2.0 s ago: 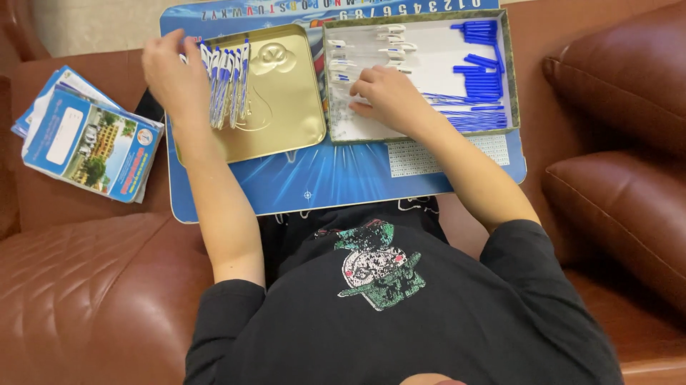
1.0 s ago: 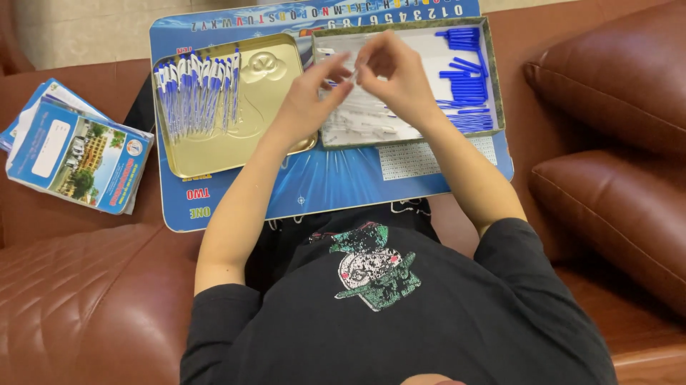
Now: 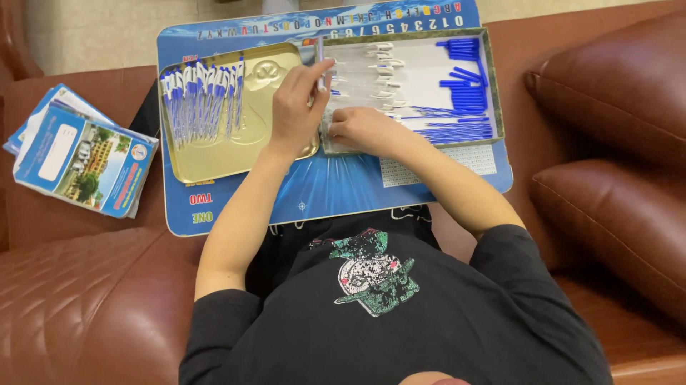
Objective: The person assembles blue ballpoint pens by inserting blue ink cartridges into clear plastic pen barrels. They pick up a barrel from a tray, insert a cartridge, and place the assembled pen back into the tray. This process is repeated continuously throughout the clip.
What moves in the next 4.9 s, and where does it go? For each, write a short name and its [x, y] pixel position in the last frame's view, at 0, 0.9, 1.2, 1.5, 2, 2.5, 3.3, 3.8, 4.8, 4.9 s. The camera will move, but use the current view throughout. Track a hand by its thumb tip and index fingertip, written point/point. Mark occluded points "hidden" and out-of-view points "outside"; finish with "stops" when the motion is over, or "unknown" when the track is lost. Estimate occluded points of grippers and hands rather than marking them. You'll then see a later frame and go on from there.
clear pen barrel with white clip: [319, 66] [322, 95] [321, 99] [320, 99] [322, 99] stops
left hand: [324, 78]/[332, 63] [342, 92]/[340, 86] [341, 94]/[341, 86] [338, 91]/[336, 85] [341, 91]/[339, 83] stops
right hand: [334, 139]/[343, 139] [353, 77]/[351, 71] [349, 80]/[352, 81] [342, 85]/[343, 86] [343, 89]/[343, 88] [346, 83]/[346, 84] [399, 75]/[405, 59] [456, 75]/[454, 76] [447, 102]/[441, 104] [447, 100]/[440, 102]

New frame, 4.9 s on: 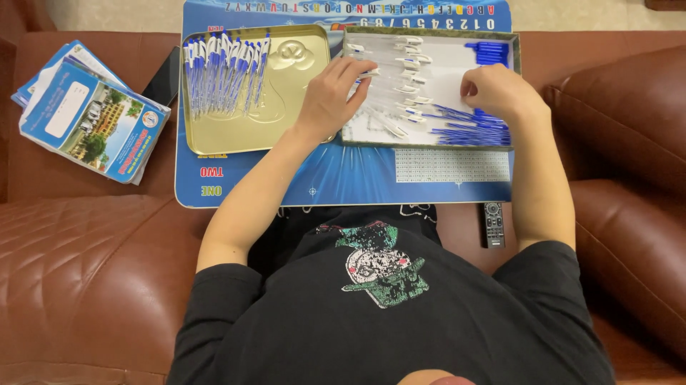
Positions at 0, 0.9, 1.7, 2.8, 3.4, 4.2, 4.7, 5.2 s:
clear pen barrel with white clip: [350, 78] [333, 50] [350, 90] [353, 93] [352, 91] [343, 76] [339, 54] [341, 64]
thin blue ink cartridge: hidden [465, 109] [410, 100] [413, 70] [412, 68] hidden hidden hidden
left hand: [366, 78]/[372, 68] [352, 49]/[351, 41] [378, 85]/[377, 88] [377, 87]/[379, 85] [375, 84]/[379, 79] [365, 71]/[370, 64] [352, 48]/[359, 34] [350, 64]/[359, 53]
right hand: [472, 101]/[464, 102] [465, 114]/[466, 120] [395, 97]/[391, 97] [425, 59]/[413, 64] [428, 56]/[415, 60] [466, 62]/[468, 55] [482, 55]/[479, 61] [476, 82]/[470, 77]

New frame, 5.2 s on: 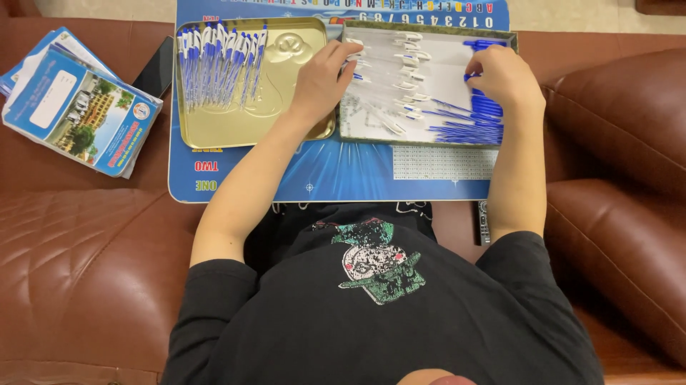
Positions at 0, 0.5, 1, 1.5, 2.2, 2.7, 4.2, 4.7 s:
clear pen barrel with white clip: [341, 61] [343, 54] [355, 74] [354, 78] [350, 77] [349, 72] [342, 65] [341, 73]
short blue plastic tube: [476, 78] [473, 72] [392, 50] [388, 57] [389, 55] [385, 56] [374, 60] hidden
left hand: [351, 61]/[359, 50] [354, 55]/[363, 42] [372, 73]/[372, 67] [377, 75]/[375, 68] [373, 73]/[372, 68] [369, 67]/[372, 64] [365, 65]/[359, 57] [367, 68]/[362, 64]
right hand: [475, 82]/[469, 77] [470, 73]/[472, 74] [400, 38]/[400, 34] [397, 50]/[396, 41] [397, 54]/[391, 44] [390, 55]/[387, 37] [385, 59]/[386, 61] [373, 68]/[374, 75]

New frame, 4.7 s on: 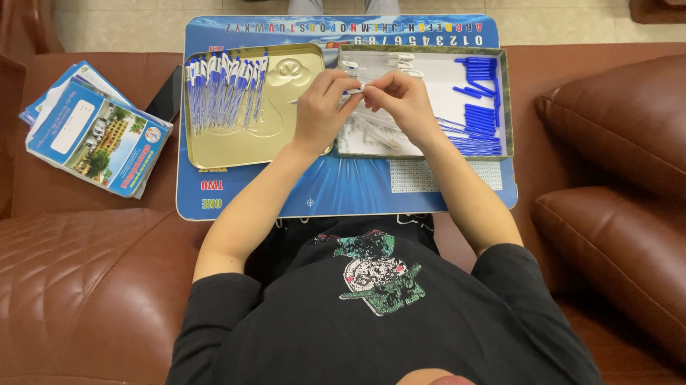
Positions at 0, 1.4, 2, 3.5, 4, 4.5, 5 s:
clear pen barrel with white clip: [334, 94] [349, 77] [356, 99] [353, 99] [358, 97] [260, 85] [264, 84]
left hand: [359, 89]/[354, 86] [356, 83]/[352, 72] [373, 101]/[367, 91] [373, 102]/[366, 93] [373, 100]/[365, 91] [280, 76]/[268, 76] [259, 78]/[259, 66]
right hand: [364, 89]/[366, 95] [386, 69]/[391, 65] [390, 73]/[406, 34] [385, 82]/[385, 53] [401, 70]/[397, 43] [404, 63]/[399, 43] [392, 66]/[387, 51]

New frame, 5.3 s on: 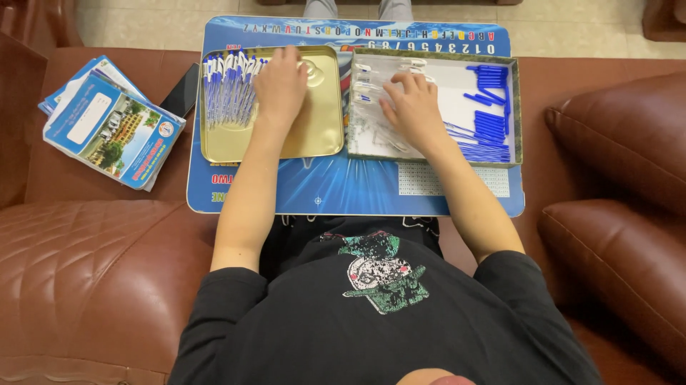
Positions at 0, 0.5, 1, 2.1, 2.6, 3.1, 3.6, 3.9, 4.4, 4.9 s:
clear pen barrel with white clip: hidden [378, 99] [378, 99] [357, 84] [357, 73] [357, 72] stops
left hand: [304, 63]/[296, 62] [362, 96]/[359, 94] [362, 96]/[360, 95] [372, 87]/[375, 76] [359, 76]/[356, 70] [357, 77]/[356, 71] [357, 77]/[357, 70] [357, 78]/[357, 70] [356, 78]/[356, 69] [352, 75]/[356, 58]
right hand: [382, 101]/[385, 86] [389, 106]/[386, 100] [389, 105]/[390, 102] [396, 79]/[392, 66] [469, 65]/[467, 74] [439, 110]/[443, 111] [436, 125]/[437, 125] [441, 120]/[441, 123] [456, 78]/[450, 83] [395, 127]/[394, 128]

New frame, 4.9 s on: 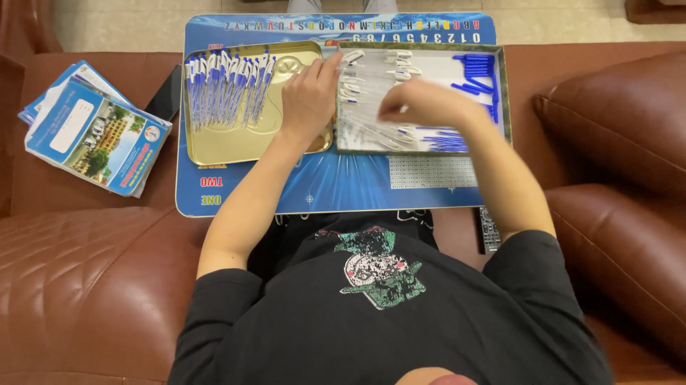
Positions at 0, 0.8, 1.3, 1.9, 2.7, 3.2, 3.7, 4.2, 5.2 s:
clear pen barrel with white clip: [338, 64] [340, 67] [340, 66] [344, 69] [344, 72] [343, 72] [348, 88] stops
left hand: [337, 71]/[340, 54] [339, 75]/[341, 59] [338, 74]/[341, 59] [342, 77]/[346, 63] [342, 78]/[346, 66] [344, 77]/[345, 67] [362, 89]/[367, 77] stops
right hand: [383, 122]/[381, 123] [456, 110]/[454, 111] [404, 131]/[406, 130] [365, 142]/[366, 146] [370, 127]/[362, 127] [409, 57]/[412, 56] [371, 73]/[372, 69] [372, 74]/[373, 71] [444, 148]/[445, 148]

